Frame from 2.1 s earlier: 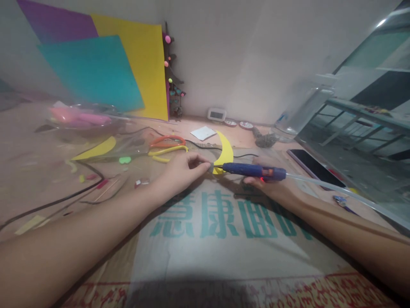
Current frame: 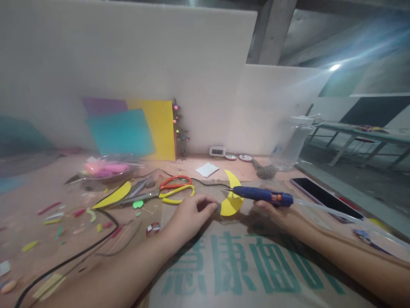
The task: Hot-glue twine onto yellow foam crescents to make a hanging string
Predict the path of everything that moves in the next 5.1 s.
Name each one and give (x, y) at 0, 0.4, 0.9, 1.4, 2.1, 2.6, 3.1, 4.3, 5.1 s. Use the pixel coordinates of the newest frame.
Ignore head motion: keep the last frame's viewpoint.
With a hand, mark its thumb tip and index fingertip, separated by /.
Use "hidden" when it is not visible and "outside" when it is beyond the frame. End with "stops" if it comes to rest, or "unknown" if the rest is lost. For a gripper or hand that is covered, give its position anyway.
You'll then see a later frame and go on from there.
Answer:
blue hot glue gun: (261, 195) (266, 157) (217, 158) (219, 161) (222, 165) stops
yellow foam crescent with dark tip: (235, 186) (236, 195) (232, 189) (231, 186) (221, 173) (234, 189) (236, 190) (250, 223) (248, 196)
short piece of twine: hidden hidden hidden hidden (220, 204) (225, 211) (227, 208) (234, 203) (229, 201)
left hand: (217, 204)/(218, 207) (217, 205)/(219, 207) (215, 202)/(217, 203) (215, 201)/(216, 202) (215, 198)/(210, 198) (219, 208)/(217, 210) (219, 209)/(219, 212) (224, 220)/(225, 224) (224, 211)/(222, 213)
right hand: (254, 196)/(258, 201) (258, 161)/(255, 173) (219, 161)/(221, 165) (230, 174)/(229, 169) (226, 218)/(223, 220) (232, 212)/(230, 210) (231, 203)/(231, 205) (242, 185)/(243, 187) (233, 206)/(222, 193)

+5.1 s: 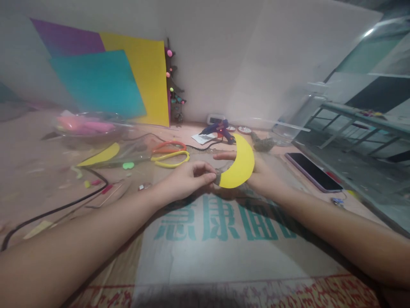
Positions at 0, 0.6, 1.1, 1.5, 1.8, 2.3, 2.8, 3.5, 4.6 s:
yellow foam crescent with dark tip: (245, 163) (247, 168) (246, 171) (229, 148) (230, 147) (226, 149) (229, 150) (232, 152) (232, 153)
left hand: (218, 176)/(216, 178) (219, 179)/(217, 182) (220, 181)/(216, 184) (216, 168)/(211, 171) (215, 172)/(212, 170) (215, 175)/(212, 178) (214, 172)/(214, 169) (214, 174)/(214, 173) (213, 173)/(213, 174)
right hand: (227, 172)/(218, 159) (223, 185)/(219, 173) (221, 175)/(222, 176) (236, 161)/(231, 164) (228, 166)/(231, 177) (226, 171)/(228, 179) (223, 174)/(224, 179) (222, 173)/(223, 175) (222, 173)/(222, 171)

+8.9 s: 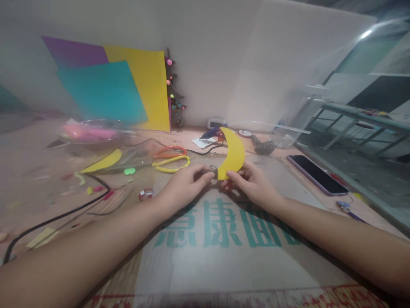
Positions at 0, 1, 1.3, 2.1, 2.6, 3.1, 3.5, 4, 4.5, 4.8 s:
blue hot glue gun: (216, 133) (216, 133) (216, 133) (216, 133) (216, 133) (216, 133) (216, 133) (215, 131) (225, 126) (242, 130)
yellow foam crescent with dark tip: (236, 152) (229, 158) (229, 158) (226, 205) (226, 200) (228, 197) (230, 201) (230, 200) (235, 197) (236, 195)
short piece of twine: hidden hidden hidden (221, 170) (223, 175) (226, 177) (228, 179) (227, 179) (228, 174) (228, 173)
left hand: (213, 174)/(214, 178) (214, 177)/(215, 181) (213, 175)/(213, 184) (210, 173)/(205, 186) (209, 170)/(206, 184) (209, 172)/(213, 176) (209, 173)/(212, 172) (210, 174)/(212, 175) (211, 173)/(210, 177) (211, 173)/(210, 178)
right hand: (226, 171)/(226, 172) (223, 176)/(222, 176) (223, 176)/(222, 176) (231, 172)/(225, 163) (235, 166)/(231, 166) (236, 166)/(233, 165) (242, 151)/(240, 149) (221, 140)/(223, 136) (228, 137)/(230, 133) (236, 142)/(242, 154)

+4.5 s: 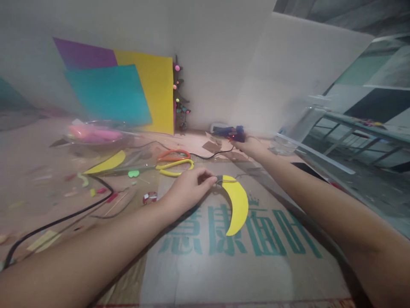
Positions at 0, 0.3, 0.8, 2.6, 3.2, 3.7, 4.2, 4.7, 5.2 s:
blue hot glue gun: (231, 133) (250, 138) (220, 135) (276, 191) (264, 180) (259, 187) (258, 190) (255, 192) (254, 193)
yellow foam crescent with dark tip: (240, 204) (241, 202) (241, 204) (238, 196) (232, 202) (232, 204) stops
short piece of twine: (233, 180) (233, 179) (230, 181) (232, 195) (224, 203) stops
right hand: (232, 143)/(233, 139) (240, 148)/(245, 160) (216, 144)/(217, 148) (254, 195)/(253, 192) (254, 188)/(251, 192) (248, 194)/(253, 193) (246, 198)/(254, 198) stops

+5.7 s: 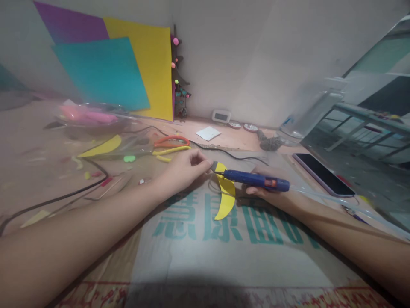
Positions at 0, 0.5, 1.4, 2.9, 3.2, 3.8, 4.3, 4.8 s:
blue hot glue gun: (256, 180) (256, 179) (258, 175) (269, 134) (236, 119) (227, 128) stops
yellow foam crescent with dark tip: (228, 192) (227, 192) (230, 193) (230, 197) (237, 196) (236, 195) (233, 191) (231, 195)
short piece of twine: (220, 191) (220, 191) (221, 193) (223, 193) (229, 191) (229, 190) (223, 184) (227, 174)
left hand: (214, 162)/(206, 168) (214, 162)/(205, 168) (214, 162)/(207, 169) (214, 167)/(215, 170) (217, 166)/(212, 173) (216, 165)/(211, 173) (214, 161)/(207, 169) (213, 166)/(208, 171)
right hand: (241, 188)/(250, 187) (242, 187)/(251, 187) (243, 181)/(257, 184) (260, 140)/(253, 149) (232, 126)/(235, 132) (234, 138)/(238, 140) (233, 174)/(223, 161) (247, 162)/(242, 153)

